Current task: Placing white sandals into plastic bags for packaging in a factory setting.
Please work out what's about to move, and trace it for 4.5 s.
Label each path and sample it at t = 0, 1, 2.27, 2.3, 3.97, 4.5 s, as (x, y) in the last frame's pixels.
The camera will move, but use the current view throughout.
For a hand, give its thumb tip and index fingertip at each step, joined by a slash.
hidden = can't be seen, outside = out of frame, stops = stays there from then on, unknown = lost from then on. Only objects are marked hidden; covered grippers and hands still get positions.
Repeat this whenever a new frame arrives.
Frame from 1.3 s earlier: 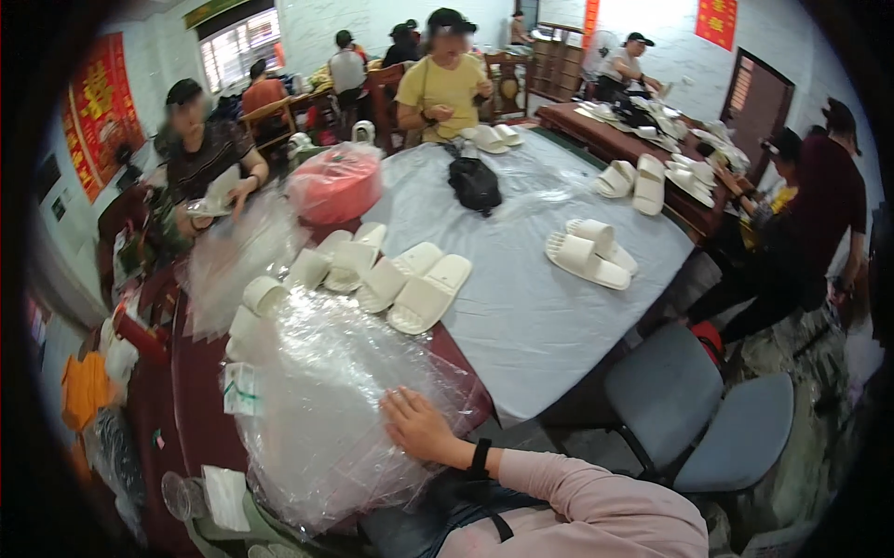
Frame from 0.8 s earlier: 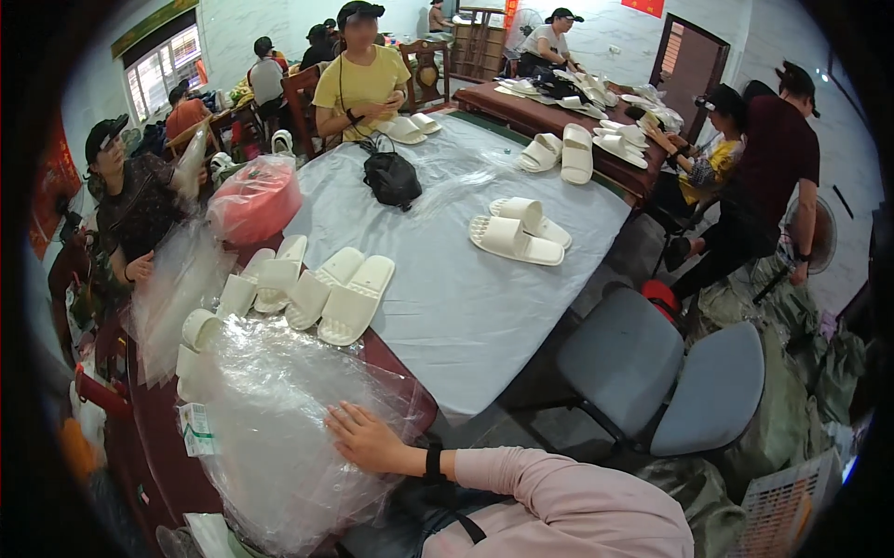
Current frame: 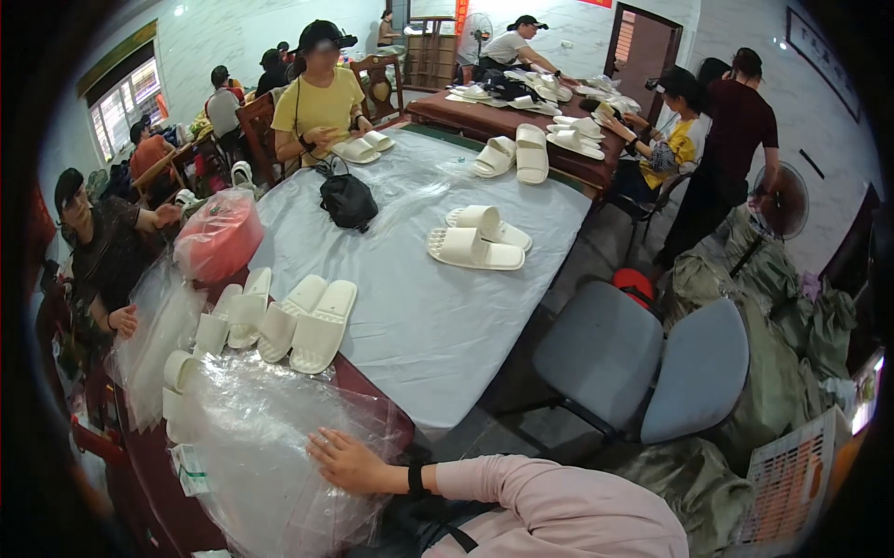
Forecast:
pair of white sandals: (307, 322) (307, 322) (307, 322) (307, 322) (312, 463) (330, 454)
left hand: outside (331, 548)/(325, 537) (340, 482)/(316, 464) (339, 483)/(316, 465) (343, 491)/(308, 472) (319, 508)/(292, 494)
right hand: (324, 469)/(310, 445) (321, 469)/(308, 442) (342, 444)/(327, 427) (343, 438)/(328, 423) (318, 469)/(299, 444) (338, 452)/(334, 439)

